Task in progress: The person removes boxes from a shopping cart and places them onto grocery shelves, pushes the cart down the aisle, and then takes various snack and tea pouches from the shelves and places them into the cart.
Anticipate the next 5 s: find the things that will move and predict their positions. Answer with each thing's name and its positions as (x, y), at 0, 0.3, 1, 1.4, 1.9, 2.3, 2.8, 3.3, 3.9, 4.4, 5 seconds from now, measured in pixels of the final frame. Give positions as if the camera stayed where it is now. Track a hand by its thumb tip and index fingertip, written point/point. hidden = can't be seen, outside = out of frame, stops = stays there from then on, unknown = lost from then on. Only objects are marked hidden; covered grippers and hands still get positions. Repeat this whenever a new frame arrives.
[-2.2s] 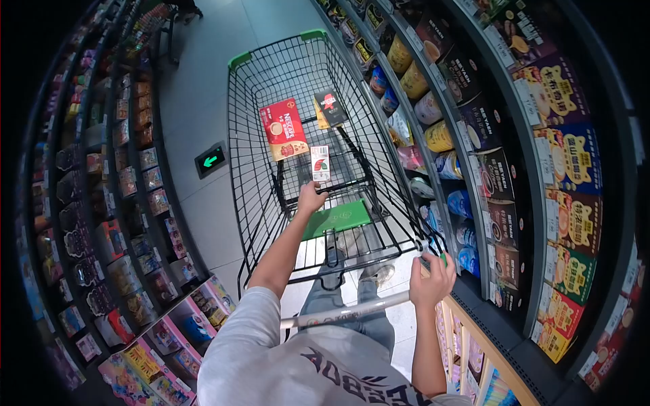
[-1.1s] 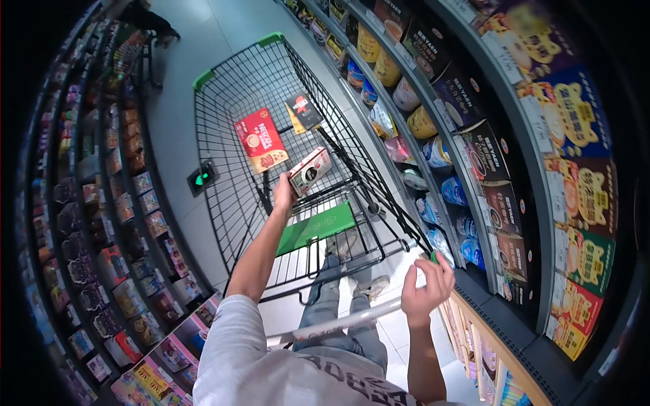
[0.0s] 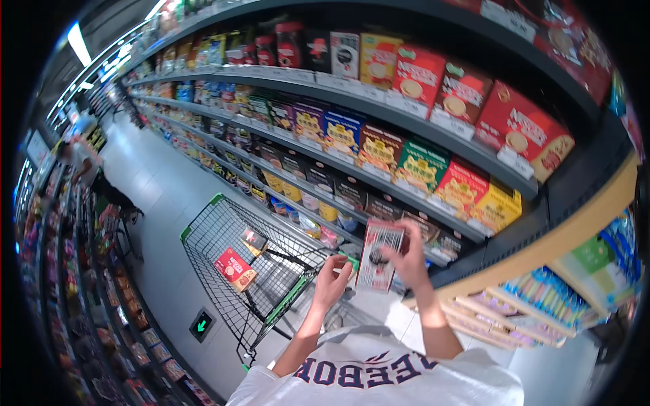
white Nescafe coffee box: (381, 255) (391, 228) (359, 181) (347, 43) (335, 47) (340, 56) stops
wire shopping cart with green trim: (259, 274) (257, 273) (236, 260) (230, 246) (234, 231) (232, 225) (222, 220) (220, 218) (218, 216) (217, 212) (206, 222)
left hand: (349, 265)/(345, 258) (348, 294)/(342, 277) (321, 286)/(318, 269) (308, 270)/(305, 254) (295, 253)/(291, 240) (291, 250)/(287, 237) (289, 250)/(287, 237) (288, 251)/(287, 238) (287, 250)/(285, 236) (285, 241)/(284, 231) (238, 230)/(236, 226)
right hand: (383, 248)/(397, 223) (398, 217)/(416, 197) (369, 181)/(397, 181) (354, 36)/(361, 21) (339, 34)/(339, 21) (344, 43)/(345, 34) (355, 42)/(356, 33) (349, 40)/(351, 33) (349, 39)/(352, 29) (279, 205)/(283, 187) (271, 224)/(278, 215)

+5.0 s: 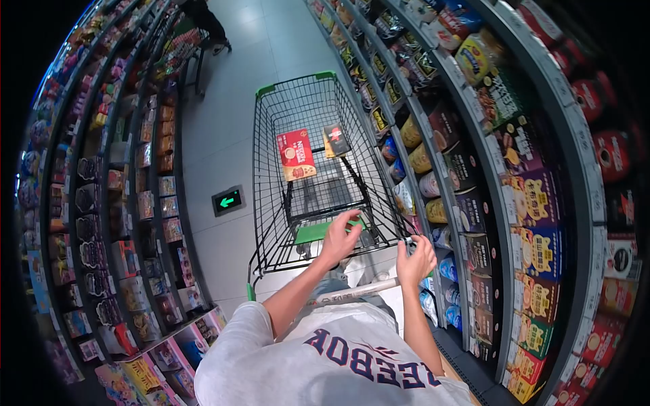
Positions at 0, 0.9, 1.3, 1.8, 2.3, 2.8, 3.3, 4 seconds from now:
black Nescafe coffee box: (337, 139) (337, 139) (339, 143) (334, 150) (404, 158) (569, 244) hidden (633, 208)
wire shopping cart with green trim: (320, 183) (328, 158) (329, 158) (331, 151) (358, 179) (404, 248) stops
left hand: (359, 226)/(358, 213) (342, 159)/(332, 156) (344, 150)/(334, 154) (337, 160)/(329, 163) (394, 185)/(386, 165) (539, 238)/(558, 216) (623, 207)/(633, 190) (619, 201)/(622, 186)
right hand: (400, 244)/(414, 238) (405, 250)/(412, 247) (408, 253)/(414, 251) (411, 247)/(417, 245) (414, 242)/(429, 235) (589, 300)/(616, 291) unknown

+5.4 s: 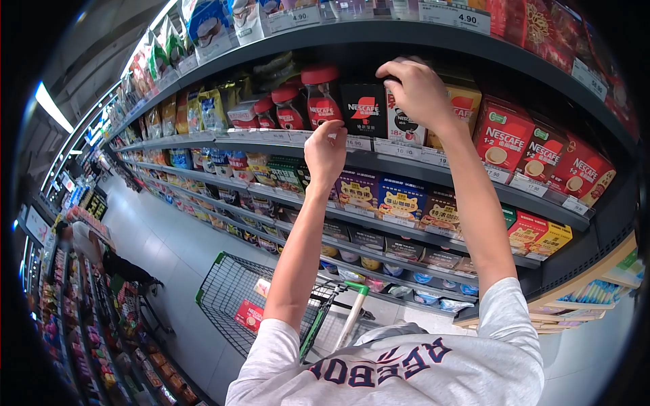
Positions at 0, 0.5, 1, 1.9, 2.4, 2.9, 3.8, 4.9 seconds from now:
yellow Nescafe coffee box: (263, 287) (263, 287) (263, 287) (263, 287) (263, 287) (263, 287) (275, 291) (451, 358)
wire shopping cart with green trim: (269, 308) (269, 308) (269, 308) (267, 320) (267, 319) (275, 317) (294, 326) (290, 325)
left hand: (343, 129)/(341, 123) (339, 129)/(337, 121) (332, 193)/(328, 183) (312, 335)/(310, 333) (295, 324)/(292, 323) (288, 308)/(281, 312) (285, 300)/(289, 304) (425, 363)/(423, 359)
right hand: (390, 81)/(382, 72) (437, 100)/(439, 81) (436, 136)/(443, 114) (338, 298)/(342, 281) (343, 303)/(346, 295) (353, 308)/(354, 304) (368, 313)/(370, 309) (429, 343)/(429, 315)

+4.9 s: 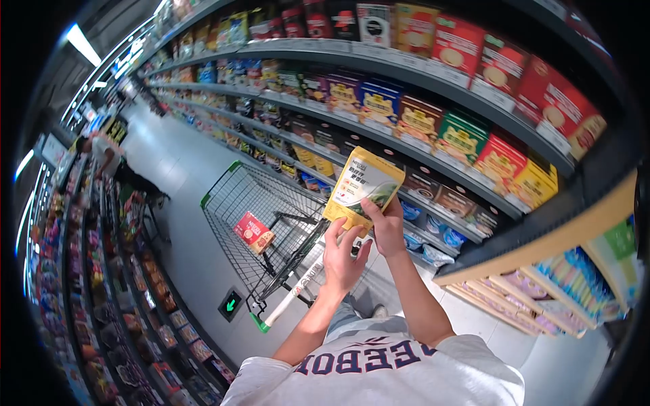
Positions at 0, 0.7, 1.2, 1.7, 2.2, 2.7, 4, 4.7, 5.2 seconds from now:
yellow Nescafe coffee box: (364, 190) (425, 246) (418, 252) (402, 235) (399, 78) (380, 2) (401, 22) (411, 29) (413, 29)
left hand: (364, 244)/(356, 226) (381, 262)/(411, 260) (393, 273)/(384, 248) (376, 256)/(365, 230) (366, 149)/(352, 121) (374, 60)/(376, 43) outside/(390, 2) outside/(387, 8) outside/(390, 2)
right hand: (362, 202)/(371, 182) (446, 237)/(425, 224) (459, 239)/(448, 225) (427, 240)/(438, 217) (441, 98)/(444, 67) (406, 1)/outside (414, 17)/(412, 4) (426, 11)/(425, 7) (442, 5)/outside

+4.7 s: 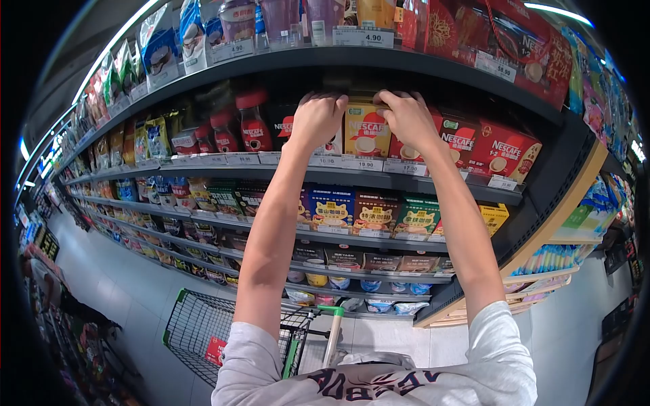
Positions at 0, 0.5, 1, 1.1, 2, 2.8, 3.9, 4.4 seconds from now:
large red Nescafe box: (216, 351) (216, 351) (216, 351) (216, 351) (216, 351) (216, 351) (216, 351) (259, 369)
wire shopping cart with green trim: (234, 337) (234, 337) (234, 337) (234, 337) (327, 358) (325, 372) (269, 371) (271, 365)
left hand: (343, 99)/(339, 108) (343, 100)/(342, 100) (346, 105)/(340, 91) (338, 129)/(332, 107) (340, 364)/(337, 367) (364, 394)/(360, 392) (282, 380)/(275, 387) (276, 367)/(262, 384)
right hand: (386, 108)/(382, 101) (403, 98)/(390, 89) (469, 166)/(406, 180) (503, 223)/(419, 219) (339, 359)/(337, 350) (385, 355)/(382, 332) (369, 355)/(370, 354) (379, 353)/(367, 353)

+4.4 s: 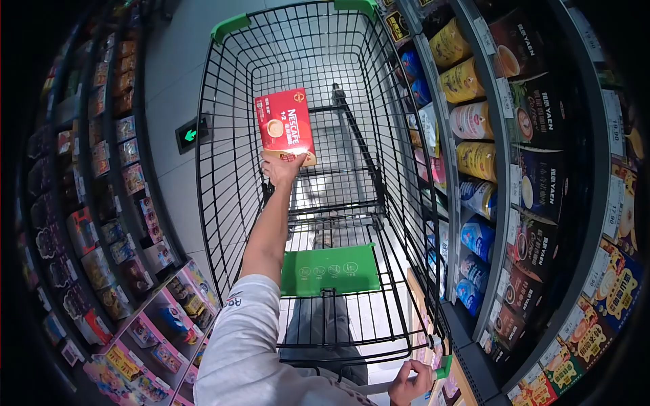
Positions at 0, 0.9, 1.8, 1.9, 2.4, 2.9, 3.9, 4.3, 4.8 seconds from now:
large red Nescafe box: (284, 127) (295, 135) (323, 168) (336, 193) outside hidden hidden hidden hidden
wire shopping cart with green trim: (310, 188) (331, 192) (368, 320) (377, 369) hidden hidden hidden hidden hidden
left hand: (305, 158)/(263, 154) (299, 163)/(277, 166) (325, 182)/(326, 190) (332, 210)/(334, 218) outside unknown
right hand: (410, 368)/(410, 359) (411, 369)/(413, 369) (416, 375)/(419, 376) (418, 378)/(421, 379) outside unknown

